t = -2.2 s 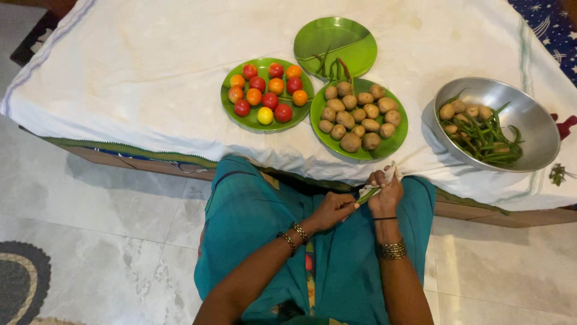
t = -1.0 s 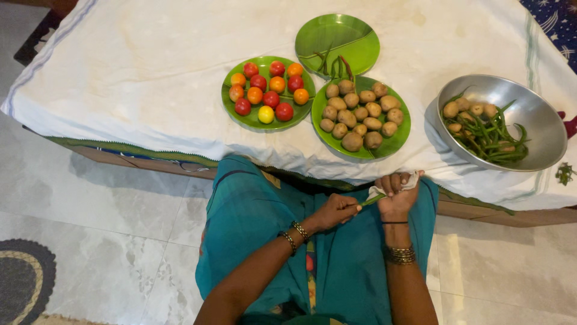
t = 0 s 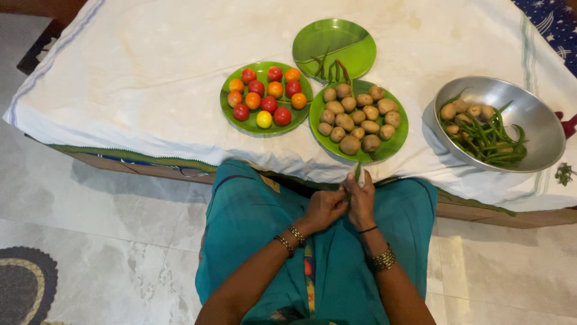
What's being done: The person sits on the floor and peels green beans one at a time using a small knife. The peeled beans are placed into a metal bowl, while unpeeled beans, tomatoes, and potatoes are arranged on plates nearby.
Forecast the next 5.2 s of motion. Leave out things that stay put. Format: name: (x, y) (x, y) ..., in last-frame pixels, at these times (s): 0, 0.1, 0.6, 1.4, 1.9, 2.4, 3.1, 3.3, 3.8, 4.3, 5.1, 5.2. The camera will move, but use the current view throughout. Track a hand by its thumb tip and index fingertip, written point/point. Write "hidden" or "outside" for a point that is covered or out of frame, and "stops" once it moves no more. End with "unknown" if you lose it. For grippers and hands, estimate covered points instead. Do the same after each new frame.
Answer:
small white cloth: (362, 180) (375, 176) (436, 154) (433, 142) (428, 142) (431, 146) (436, 152) (417, 153) (374, 173) (359, 189) (391, 188) (395, 188)
green chili pod: (353, 179) (362, 195) (353, 121) (356, 60) (353, 65) stops
long green chili pod: hidden hidden hidden hidden hidden hidden (497, 92) (428, 121) (360, 180) (356, 183) (369, 205) (370, 205)
left hand: (347, 205)/(339, 204) (356, 208)/(346, 208) (353, 144)/(346, 147) (368, 69)/(359, 73) (464, 87)/(464, 79) (483, 142)/(477, 142) (505, 102)/(500, 96) (432, 125)/(426, 119) (346, 194)/(348, 186) (345, 200)/(342, 198) (357, 215)/(352, 217) (357, 216)/(352, 217)
right hand: (350, 174)/(350, 175) (370, 167)/(367, 176) (441, 145)/(434, 148) (436, 134)/(428, 138) (430, 135)/(422, 138) (415, 147)/(412, 144) (435, 143)/(430, 138) (436, 146)/(424, 139) (369, 165)/(365, 168) (378, 174)/(354, 168) (425, 176)/(402, 184) (430, 177)/(407, 184)

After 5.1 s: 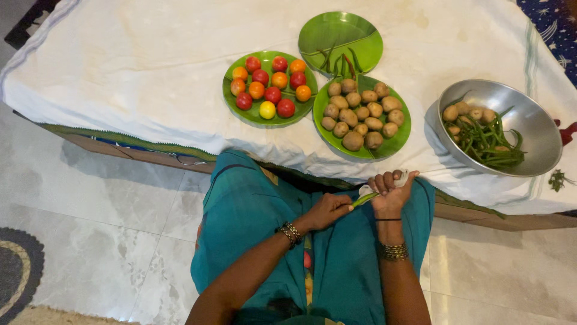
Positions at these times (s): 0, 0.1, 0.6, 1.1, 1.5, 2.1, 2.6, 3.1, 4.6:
small white cloth: (386, 183) (390, 184) (351, 173) (369, 185) (389, 185) (370, 175) (374, 190) (350, 175) (345, 176)
long green chili pod: (363, 200) (365, 200) (346, 173) (361, 200) (367, 193) (355, 195) (367, 201) (347, 173) (352, 172)
left hand: (352, 209)/(347, 210) (352, 209)/(347, 211) (341, 191)/(340, 192) (355, 208)/(345, 213) (351, 206)/(343, 215) (349, 204)/(341, 207) (353, 210)/(343, 218) (339, 193)/(337, 197) (344, 201)/(337, 206)
right hand: (420, 173)/(397, 180) (424, 175)/(402, 181) (345, 174)/(344, 167) (396, 167)/(381, 176) (419, 171)/(403, 174) (367, 166)/(362, 176) (414, 168)/(403, 174) (338, 173)/(339, 171) (348, 172)/(343, 172)

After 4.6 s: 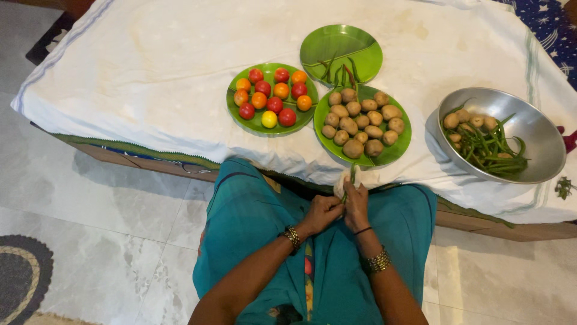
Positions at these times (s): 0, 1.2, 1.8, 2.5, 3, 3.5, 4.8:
small white cloth: (344, 182) (343, 181) (347, 180) (348, 176) (358, 174) (361, 173) (341, 188)
long green chili pod: (352, 179) (340, 174) (351, 177) (351, 179) (351, 181) (349, 183) (342, 176)
left hand: (343, 207)/(336, 212) (333, 193)/(330, 203) (337, 193)/(333, 203) (333, 190)/(330, 200) (336, 193)/(336, 199) (339, 198)/(333, 198) (331, 191)/(331, 196)
right hand: (347, 178)/(343, 179) (331, 183)/(335, 175) (340, 181)/(343, 175) (340, 179)/(343, 172) (355, 174)/(354, 170) (353, 176)/(354, 171) (330, 186)/(331, 180)

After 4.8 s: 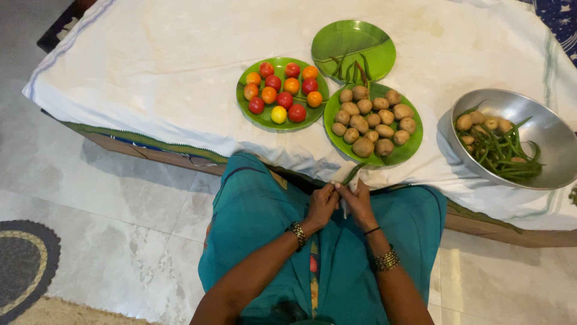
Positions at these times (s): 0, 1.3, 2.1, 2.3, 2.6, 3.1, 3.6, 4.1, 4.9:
small white cloth: (350, 188) (370, 174) (351, 178) (368, 174) (350, 177) (354, 175) (348, 178) (338, 182) (347, 175)
long green chili pod: (351, 175) (358, 182) (357, 174) (359, 182) (357, 174) (359, 175) (344, 174) (336, 175) (353, 170)
right hand: (338, 185)/(339, 179) (368, 172)/(366, 169) (347, 179)/(346, 178) (364, 173)/(361, 173) (346, 181)/(344, 182) (350, 177)/(349, 176) (338, 183)/(349, 181) (336, 187)/(343, 180) (342, 180)/(347, 176)

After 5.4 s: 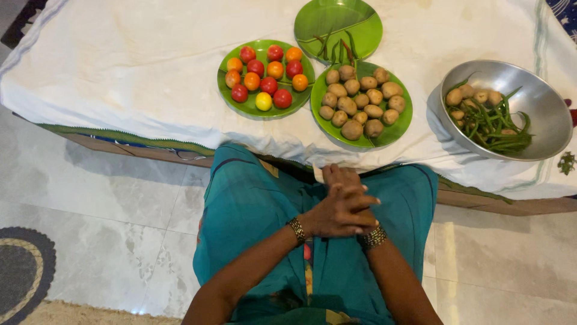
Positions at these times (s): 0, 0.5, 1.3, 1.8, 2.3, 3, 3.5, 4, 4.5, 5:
small white cloth: (318, 173) (309, 182) (319, 174) (310, 180) (331, 157) (345, 159) (352, 162) (344, 168) (363, 162) (349, 161)
long green chili pod: hidden hidden hidden hidden (334, 149) (354, 155) (355, 161) (346, 160) (357, 176) (352, 165)
left hand: (362, 231)/(375, 218) (346, 223)/(366, 205) (357, 211)/(358, 202) (358, 202)/(356, 190) (343, 193)/(343, 178) (333, 176)/(329, 172) (326, 174)/(321, 167) (333, 179)/(329, 175) (346, 191)/(342, 187) (341, 185)/(337, 188)
right hand: (329, 183)/(330, 174) (318, 191)/(319, 185) (326, 184)/(328, 171) (324, 180)/(324, 177) (332, 166)/(338, 163) (344, 160)/(341, 155) (359, 158)/(352, 156) (340, 161)/(340, 159) (369, 156)/(365, 158) (350, 157)/(348, 155)

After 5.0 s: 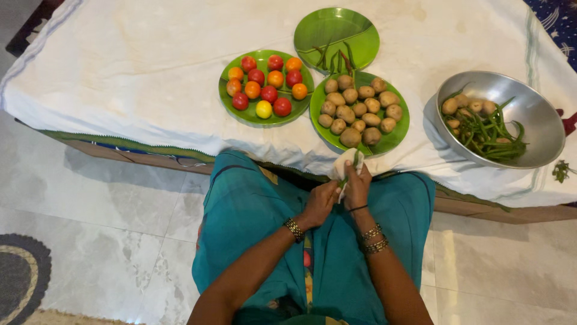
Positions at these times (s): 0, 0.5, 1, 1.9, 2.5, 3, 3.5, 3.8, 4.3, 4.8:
small white cloth: (347, 165) (337, 165) (340, 174) (344, 164) (338, 177) (328, 176) (327, 179) (328, 181) (346, 179) (385, 174)
long green chili pod: (351, 170) (345, 165) (343, 165) (349, 167) (310, 150) (320, 153) (328, 152) (340, 156) (343, 161) (346, 166)
left hand: (339, 189)/(336, 192) (335, 186)/(330, 186) (333, 186)/(327, 184) (337, 185)/(332, 187) (316, 167)/(315, 178) (321, 171)/(319, 175) (330, 182)/(328, 172) (332, 183)/(329, 176) (345, 193)/(340, 187) (338, 184)/(330, 188)
right hand: (348, 162)/(347, 160) (336, 165)/(336, 165) (332, 170)/(333, 166) (348, 164)/(348, 157) (341, 166)/(338, 168) (337, 174)/(323, 162) (335, 178)/(331, 168) (327, 174)/(329, 168) (355, 166)/(348, 168) (400, 159)/(392, 161)

